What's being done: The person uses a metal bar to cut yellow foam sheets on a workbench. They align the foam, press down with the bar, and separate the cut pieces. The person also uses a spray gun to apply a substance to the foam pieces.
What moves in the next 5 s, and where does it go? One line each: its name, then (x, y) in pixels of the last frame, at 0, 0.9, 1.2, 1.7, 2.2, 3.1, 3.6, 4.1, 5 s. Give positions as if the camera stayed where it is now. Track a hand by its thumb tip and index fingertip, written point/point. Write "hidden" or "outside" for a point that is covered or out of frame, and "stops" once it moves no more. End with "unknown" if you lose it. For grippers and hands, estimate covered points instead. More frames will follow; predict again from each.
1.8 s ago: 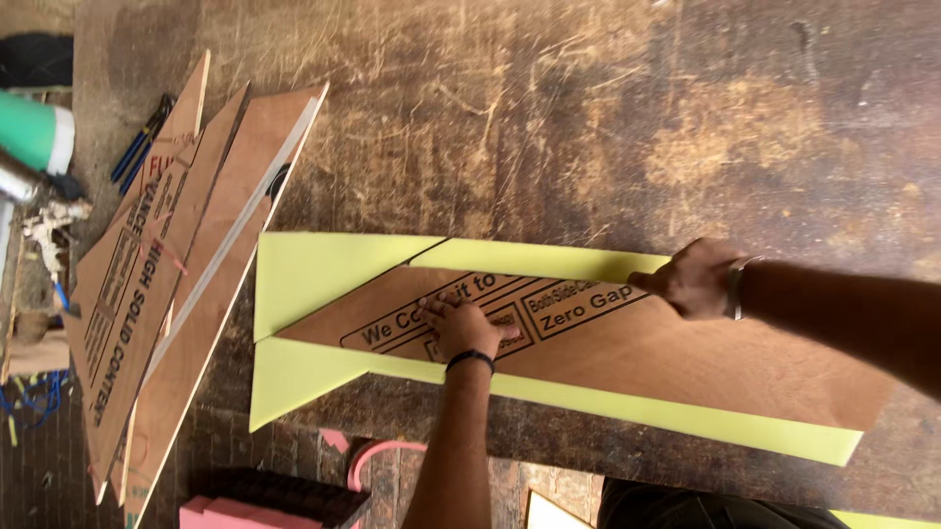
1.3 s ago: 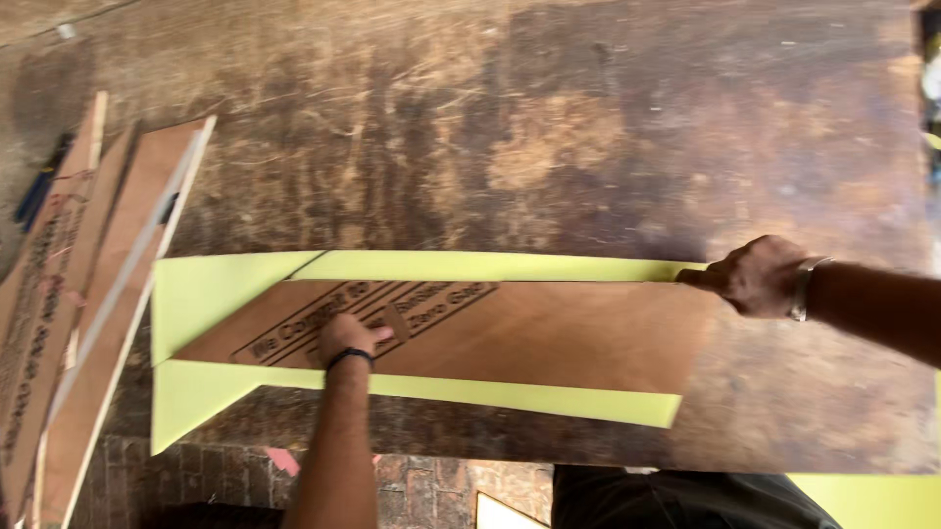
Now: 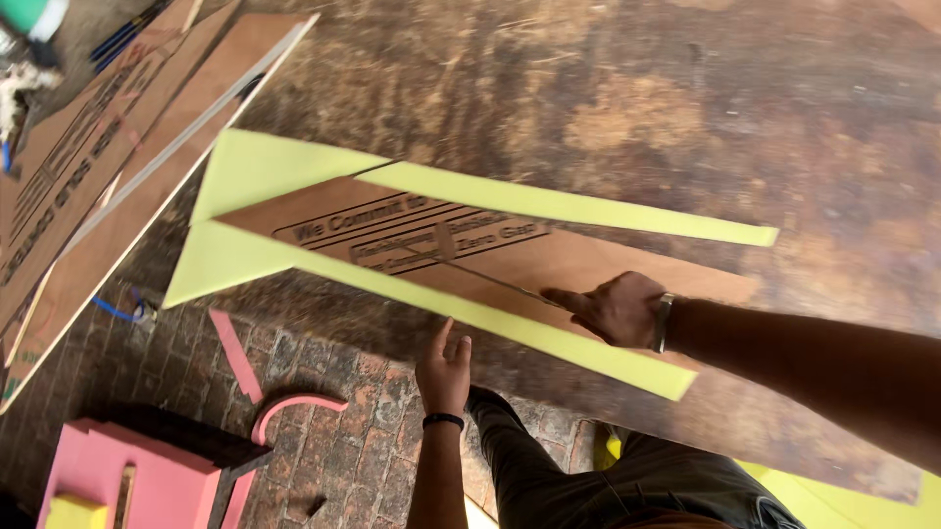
long metal saw blade: (493, 278) (328, 261) (338, 262) (326, 259) hidden hidden (745, 375) (932, 405) (528, 198)
yellow foam strip with triangular end: (404, 294) (238, 278) (233, 269) (248, 264) (289, 262) (349, 265) (411, 260) (432, 276) (411, 285)
left hand: (462, 341)/(447, 323) (307, 284)/(273, 264) (302, 283)/(268, 262) (306, 279)/(267, 259) (309, 279)/(272, 255) (450, 295)/(408, 278) (459, 283)/(421, 263) (474, 315)/(435, 281) (367, 302)/(352, 280)
right hand: (572, 324)/(546, 285) (378, 284)/(359, 255) (377, 289)/(358, 263) (369, 274)/(338, 257) (433, 280)/(386, 267) (609, 318)/(567, 296) (839, 418)/(772, 387) outside (584, 257)/(589, 254)

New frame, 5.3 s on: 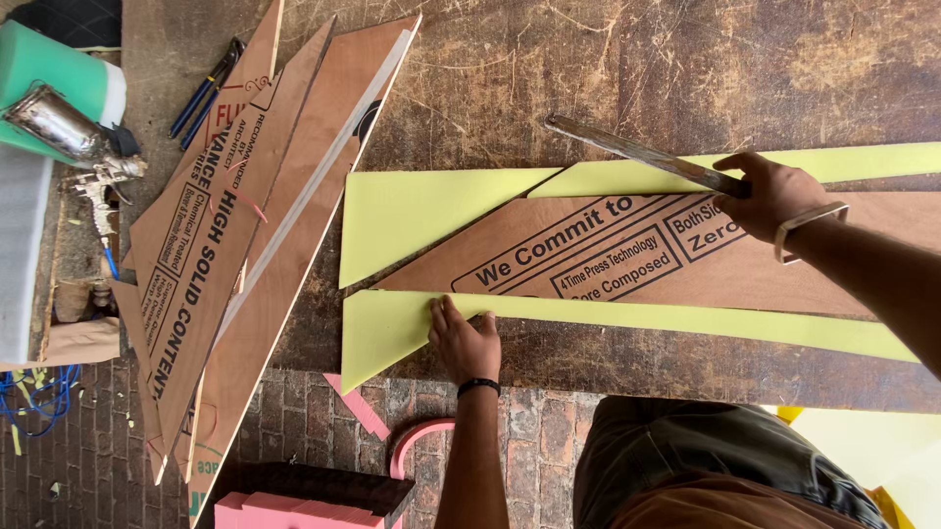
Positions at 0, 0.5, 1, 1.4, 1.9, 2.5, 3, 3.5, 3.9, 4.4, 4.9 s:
long metal saw blade: (644, 154) (618, 144) (519, 137) (572, 156) (854, 305) outside outside (762, 344) (929, 356) outside (866, 376)
long plywood panel printed 'We Commit to': (706, 253) (706, 253) (706, 253) (706, 253) (706, 253) (706, 253) (712, 216) (731, 207) (869, 246) outside (922, 457)
yellow foam strip with triangular end: (544, 310) (540, 316) (530, 260) (629, 281) (689, 379) (788, 442) hidden hidden hidden hidden hidden
narrow yellow foam strip: (779, 165) (758, 174) (719, 178) (672, 159) (845, 250) outside outside hidden hidden hidden hidden
wedge-shaped yellow foam offcut: (412, 210) (412, 210) (463, 200) (494, 232) (632, 373) (717, 414) (804, 355) stops
left hand: (489, 314)/(439, 296) (431, 329)/(412, 321) (442, 198)/(431, 191) (499, 200)/(491, 193) (761, 378)/(788, 366) (788, 390)/(814, 359) (597, 213)/(599, 155) (622, 217)/(620, 190) (848, 256)/(827, 257) outside (731, 345)/(737, 333)
right hand: (711, 203)/(722, 174) (668, 177)/(687, 162) (553, 209)/(572, 198) (570, 253)/(566, 258) (757, 390)/(751, 371) (875, 489)/(872, 482) outside (695, 400)/(691, 401) (815, 400)/(803, 384) outside (820, 439)/(806, 428)

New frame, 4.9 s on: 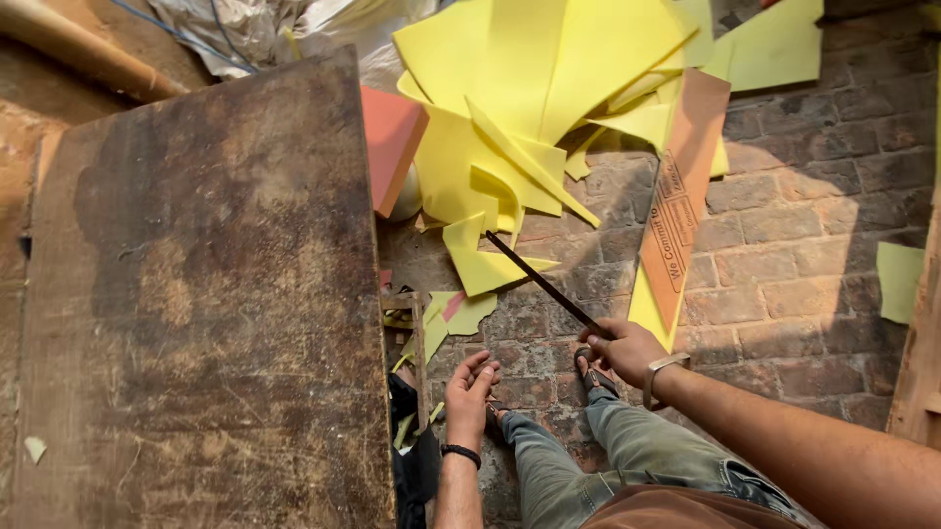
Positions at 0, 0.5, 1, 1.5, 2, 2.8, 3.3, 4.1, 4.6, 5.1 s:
long metal saw blade: (544, 285) (374, 451) outside outside outside hidden hidden hidden hidden hidden
large notched yellow foam sheet: (470, 162) (470, 162) (470, 162) (470, 162) (470, 162) (470, 162) (470, 162) (502, 159) (549, 46) (380, 145)
left hand: (488, 373)/(487, 357) outside outside outside outside (442, 262)/(433, 259) (501, 165)/(493, 164) (487, 182)/(490, 180) (479, 78)/(471, 64) (405, 200)/(362, 194)
right hand: (588, 343)/(580, 344) (413, 507)/(414, 506) outside outside outside (593, 286)/(596, 289) (576, 198)/(579, 204) (580, 178)/(584, 180) (548, 135)/(548, 104) (492, 106)/(459, 83)

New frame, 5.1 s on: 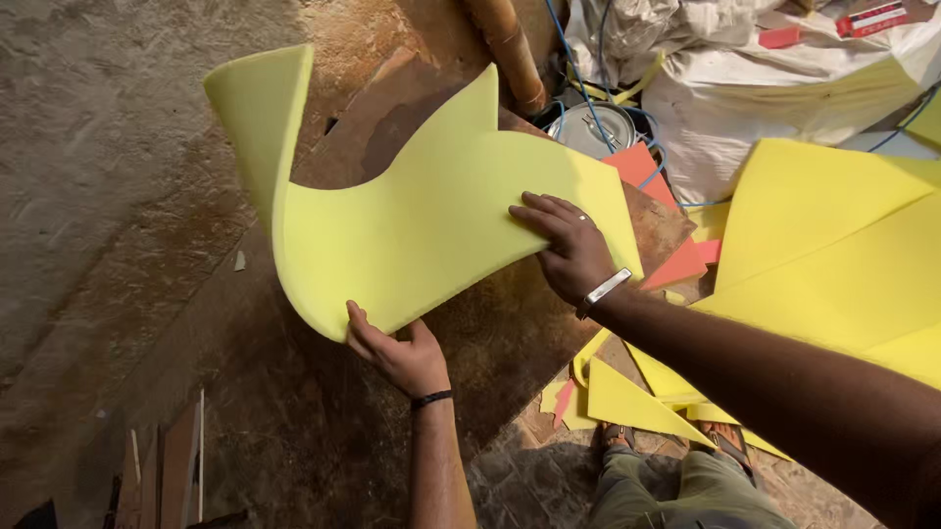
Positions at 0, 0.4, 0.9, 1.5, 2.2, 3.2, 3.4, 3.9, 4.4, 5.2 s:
large notched yellow foam sheet: (419, 220) (462, 231) (484, 257) (451, 345) stops
triangular plywood piece printed 'FULL': outside outside outside outside outside outside outside outside outside (320, 514)
left hand: (416, 306)/(363, 293) (433, 390)/(394, 385) (343, 435)/(359, 438) outside outside outside outside outside outside outside/(326, 524)
right hand: (560, 239)/(525, 201) (523, 279)/(491, 269) (554, 279)/(532, 255) (448, 444)/(452, 405) outside outside outside outside outside outside

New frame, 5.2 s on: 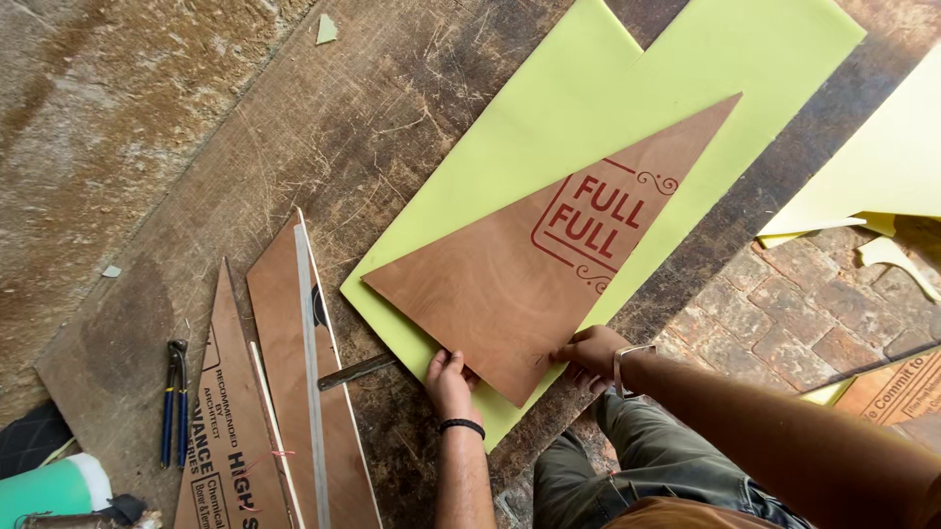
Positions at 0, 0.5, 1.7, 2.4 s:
triangular plywood piece printed 'FULL': (537, 264) (523, 247) (546, 234) (481, 275)
left hand: (454, 354)/(448, 346) (447, 346)/(446, 350) (474, 378)/(470, 370) outside
right hand: (551, 355)/(555, 365) (574, 312)/(539, 281) (524, 268)/(517, 257) (401, 464)/(366, 424)

